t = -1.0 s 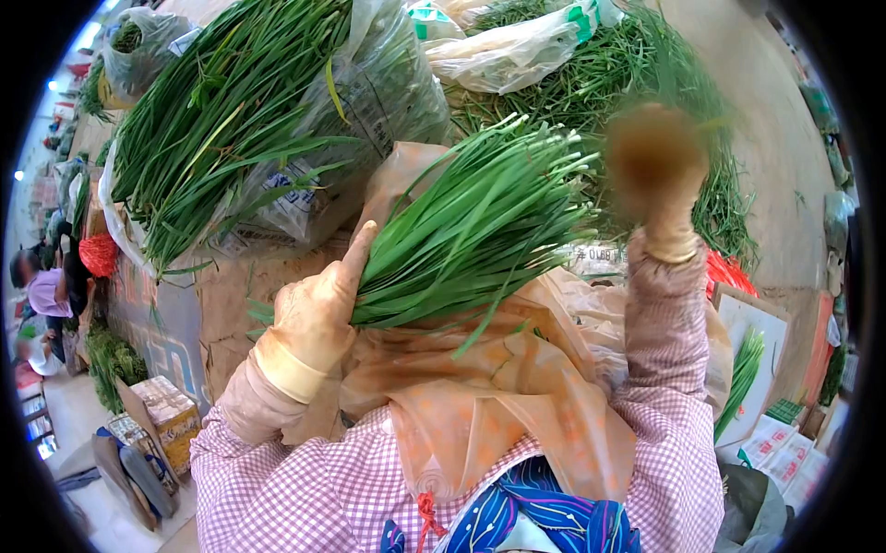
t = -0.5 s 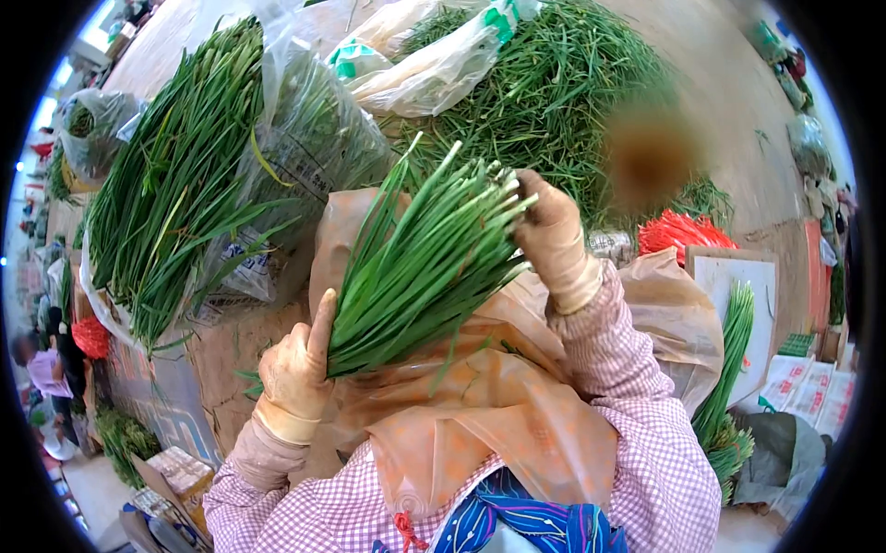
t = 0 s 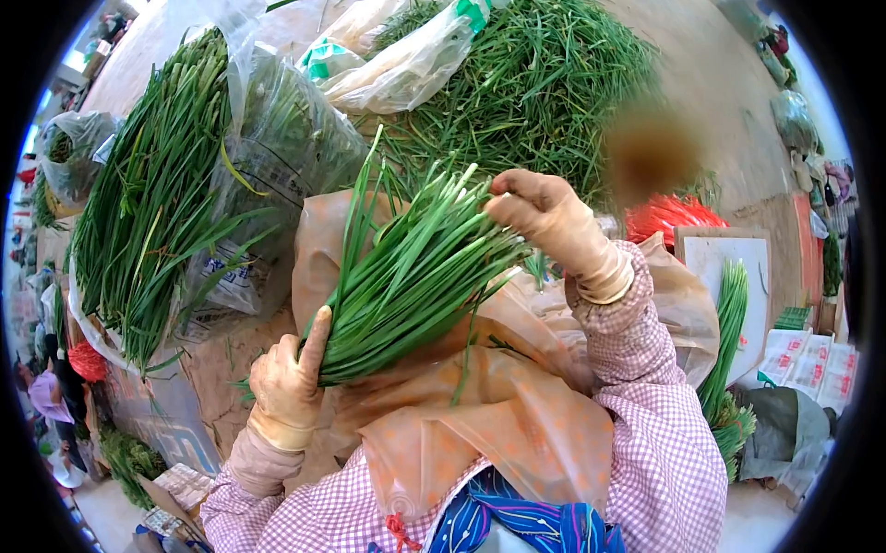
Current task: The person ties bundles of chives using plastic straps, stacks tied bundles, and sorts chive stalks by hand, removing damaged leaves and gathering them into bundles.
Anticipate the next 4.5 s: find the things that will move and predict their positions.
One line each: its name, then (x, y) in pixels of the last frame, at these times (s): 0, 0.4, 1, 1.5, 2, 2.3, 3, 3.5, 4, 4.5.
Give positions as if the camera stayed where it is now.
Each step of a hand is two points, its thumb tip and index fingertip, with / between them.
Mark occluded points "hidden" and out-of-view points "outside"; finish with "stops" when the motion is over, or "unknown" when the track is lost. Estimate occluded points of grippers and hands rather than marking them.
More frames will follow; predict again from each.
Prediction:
bunch of green chives: (413, 283) (413, 289) (417, 296) (427, 296) (424, 301) (427, 302) (427, 298) (427, 306) (424, 313) (411, 292)
left hand: (313, 355)/(324, 307) (312, 358)/(335, 312) (311, 357)/(338, 315) (311, 355)/(341, 314) (313, 353)/(341, 315) (316, 351)/(345, 314) (324, 360)/(331, 313) (324, 357)/(343, 318) (321, 361)/(337, 318) (333, 359)/(318, 314)
right hand: (488, 199)/(490, 205) (533, 153)/(528, 153) (468, 144)/(468, 142) (505, 182)/(509, 175) (420, 213)/(416, 212) (504, 148)/(504, 133) (471, 207)/(462, 206) (456, 220)/(464, 210) (426, 231)/(430, 238) (541, 145)/(538, 142)

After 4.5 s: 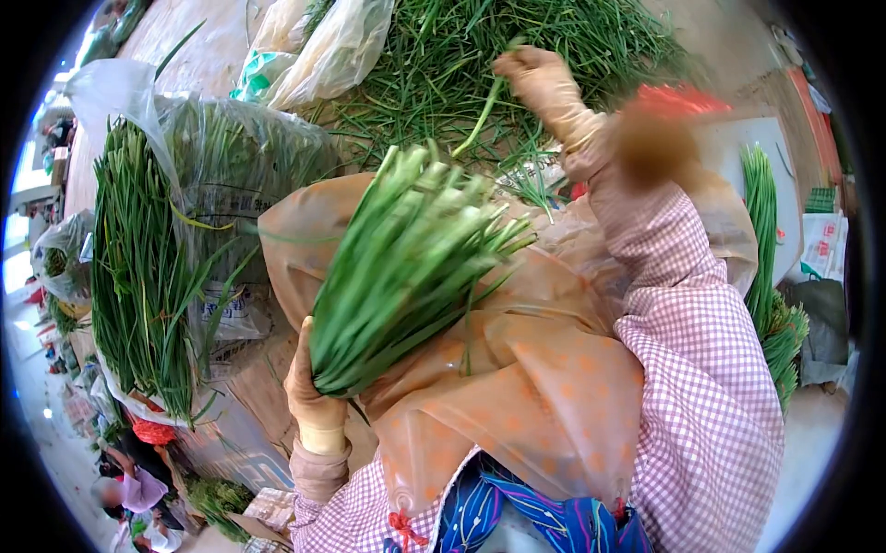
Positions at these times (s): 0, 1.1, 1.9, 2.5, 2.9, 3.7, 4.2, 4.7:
bunch of green chives: (399, 270) (374, 273) (372, 279) (371, 273) (372, 277) (372, 269) (365, 276) (364, 274)
right hand: (486, 69)/(483, 68) (492, 103)/(501, 100) (356, 153)/(363, 120) (372, 80)/(376, 68) (327, 152)/(333, 151) (467, 61)/(463, 70) (470, 198)/(457, 188) (475, 182)/(472, 177)

